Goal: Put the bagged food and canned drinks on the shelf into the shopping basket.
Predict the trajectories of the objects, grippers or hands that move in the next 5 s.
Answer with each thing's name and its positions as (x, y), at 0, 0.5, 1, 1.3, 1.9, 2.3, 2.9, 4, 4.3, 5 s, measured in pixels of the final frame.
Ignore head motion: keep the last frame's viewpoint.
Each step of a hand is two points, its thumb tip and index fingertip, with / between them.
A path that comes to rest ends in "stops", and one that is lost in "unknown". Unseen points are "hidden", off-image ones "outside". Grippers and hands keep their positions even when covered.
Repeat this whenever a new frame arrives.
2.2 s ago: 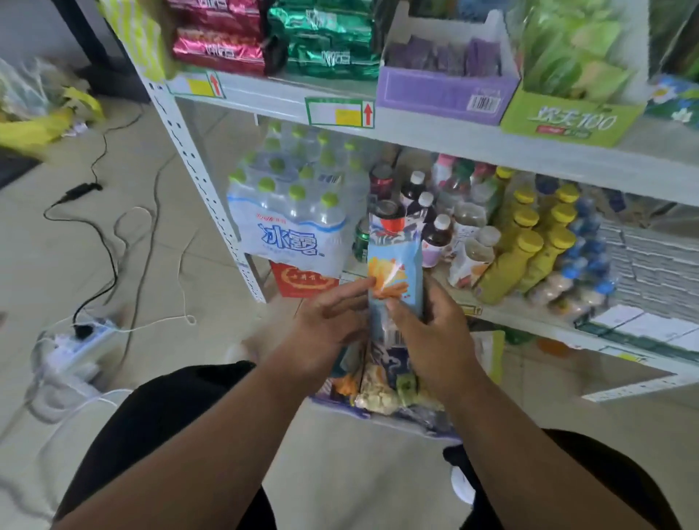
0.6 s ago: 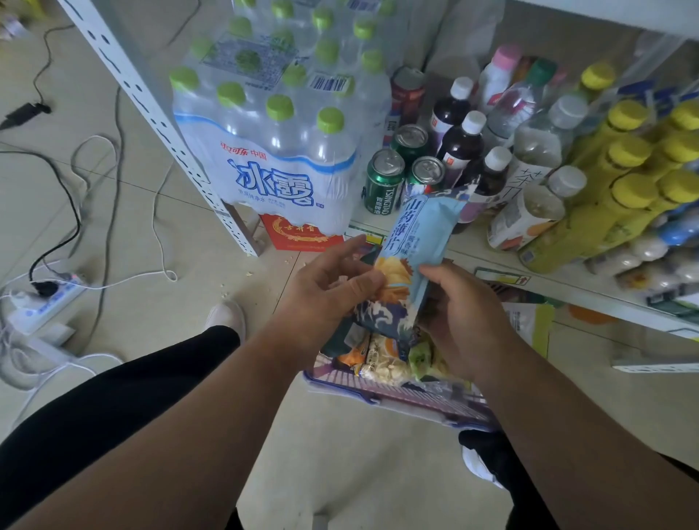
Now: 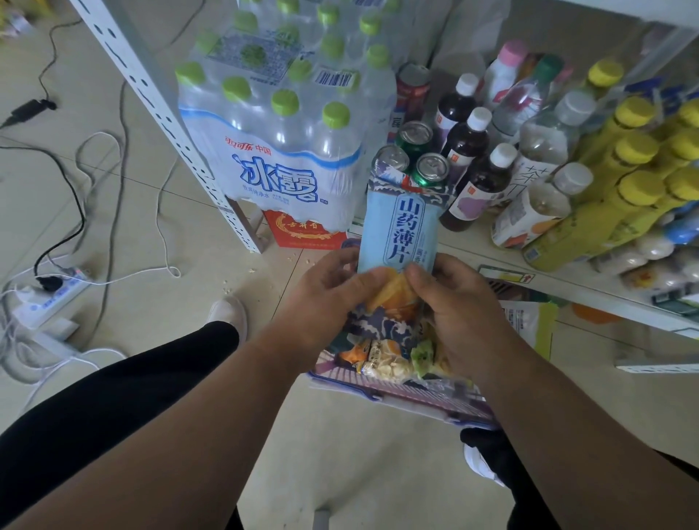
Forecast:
light blue yam chips packet: (399, 260) (384, 276) (381, 288) (389, 291) (384, 296) (386, 289) (386, 299) (397, 349) (399, 342) (352, 370)
left hand: (386, 272)/(377, 259) (377, 292)/(376, 276) (360, 270)/(369, 267) (369, 265)/(372, 269) (384, 287)/(382, 284) (385, 299)/(382, 282) (377, 307)/(369, 292) (376, 335)/(376, 330) (383, 327)/(387, 318) (390, 259)/(390, 247)
right hand: (409, 264)/(403, 259) (400, 275)/(404, 260) (398, 277)/(404, 260) (397, 288)/(401, 267) (393, 290)/(402, 260) (386, 308)/(403, 269) (398, 300)/(398, 274) (421, 343)/(420, 335) (410, 325)/(410, 321) (420, 267)/(414, 256)

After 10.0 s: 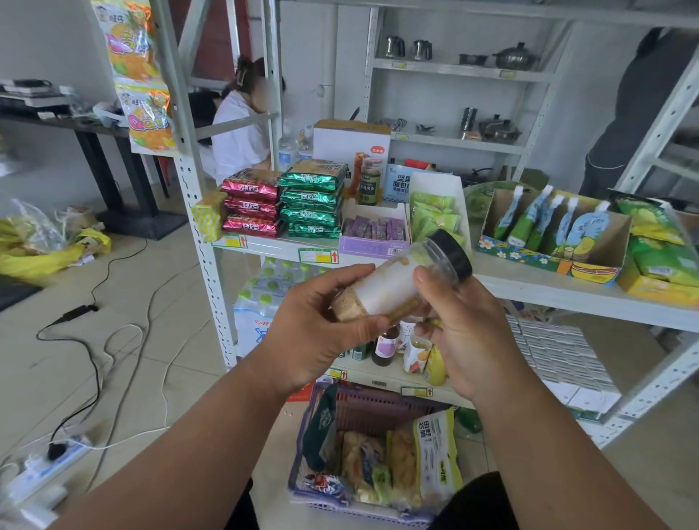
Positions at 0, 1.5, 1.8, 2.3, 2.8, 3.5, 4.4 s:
clear jar with black lid: (400, 282) (382, 306) (373, 327) (366, 385) (350, 433) (349, 447) (349, 447)
left hand: (381, 324)/(375, 274) (349, 333)/(341, 294) (350, 365)/(347, 333) (361, 394)/(358, 399) (342, 441)/(340, 427) (341, 352)/(340, 338) (362, 219)/(362, 203)
right hand: (419, 274)/(415, 266) (415, 295)/(427, 269) (375, 330)/(388, 287) (359, 391)/(368, 363) (345, 436)/(351, 416) (358, 345)/(361, 335) (377, 209)/(384, 192)

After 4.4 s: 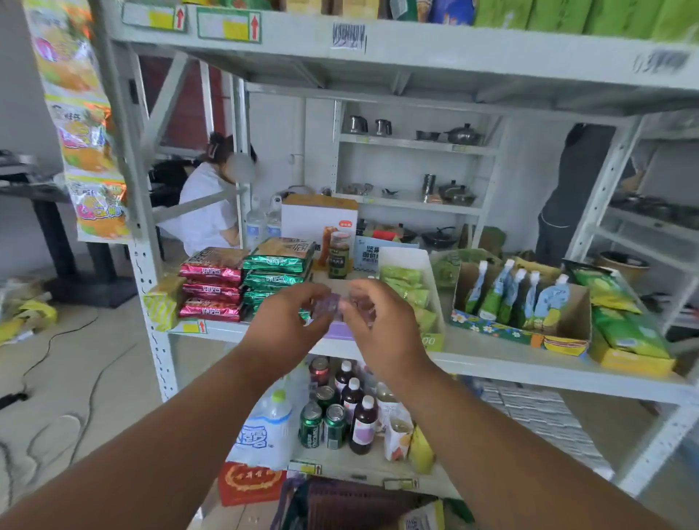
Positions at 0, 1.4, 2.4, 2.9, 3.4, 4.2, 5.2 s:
clear jar with green label: (340, 255) (338, 231) (383, 326) (377, 354) (370, 375) (369, 385) (348, 471)
left hand: (330, 312)/(329, 294) (329, 225)/(326, 205) (399, 328)/(388, 298) (366, 402)/(363, 365) (321, 373)/(332, 381) (313, 408)/(313, 373) (347, 486)/(341, 457)
right hand: (344, 302)/(351, 283) (333, 215)/(334, 201) (366, 302)/(391, 276) (422, 328)/(415, 322) (425, 351)/(422, 333) (423, 366)/(428, 352) (346, 472)/(348, 456)

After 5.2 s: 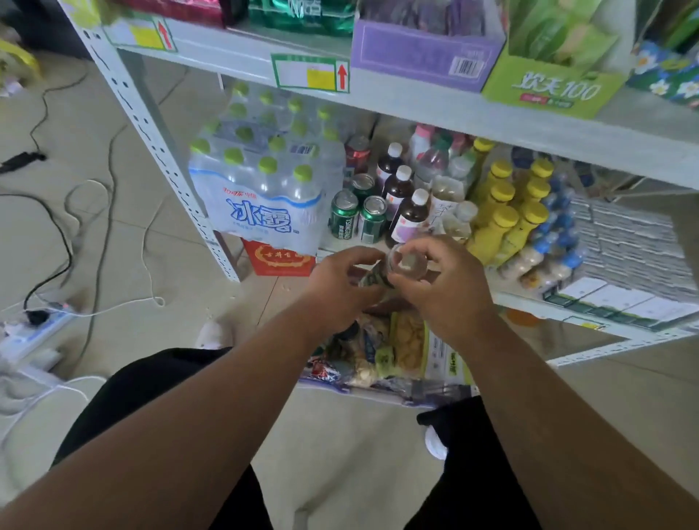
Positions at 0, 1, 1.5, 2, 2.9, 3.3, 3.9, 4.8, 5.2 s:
clear jar with green label: (391, 271) (375, 335) (390, 355) stops
blue and green juice pouch: outside outside outside outside outside outside outside hidden (396, 141)
blue and green juice pouch: outside outside outside outside outside outside outside outside (326, 168)
left hand: (390, 288)/(385, 257) (365, 306)/(369, 298) (415, 273)/(423, 254) (562, 194)/(590, 158) outside outside outside unknown
right hand: (393, 275)/(398, 258) (372, 302)/(374, 299) (432, 261)/(432, 252) (646, 195)/(651, 175) outside outside outside unknown

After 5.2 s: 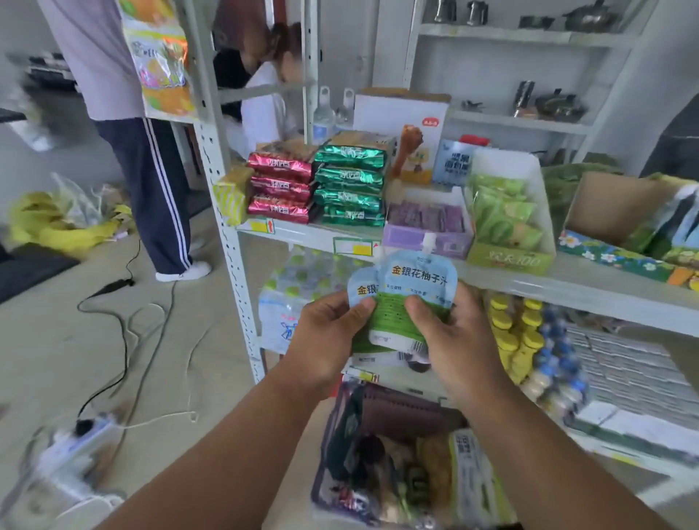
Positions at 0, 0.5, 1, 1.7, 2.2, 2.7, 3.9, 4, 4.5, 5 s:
blue and green juice pouch: (413, 298) (403, 387) (396, 378) (398, 378) (398, 378) (395, 379) (405, 382) (405, 381) (394, 388) (390, 387)
blue and green juice pouch: (370, 308) (361, 389) (362, 372) (368, 382) (368, 383) (385, 387) (362, 385) (360, 383) (369, 386) (368, 384)
left hand: (368, 302)/(381, 301) (352, 378)/(365, 372) (359, 358)/(368, 358) (374, 376)/(373, 370) (376, 381)/(369, 364) (371, 377)/(384, 365) (367, 375)/(363, 367) (365, 373)/(361, 366) (386, 387)/(384, 372) (381, 388)/(380, 372)
right hand: (408, 296)/(419, 276) (402, 383)/(406, 366) (398, 367)/(395, 363) (391, 376)/(398, 362) (393, 375)/(408, 352) (380, 370)/(387, 359) (405, 365)/(406, 365) (407, 363)/(408, 363) (401, 368)/(395, 368) (394, 368)/(396, 362)

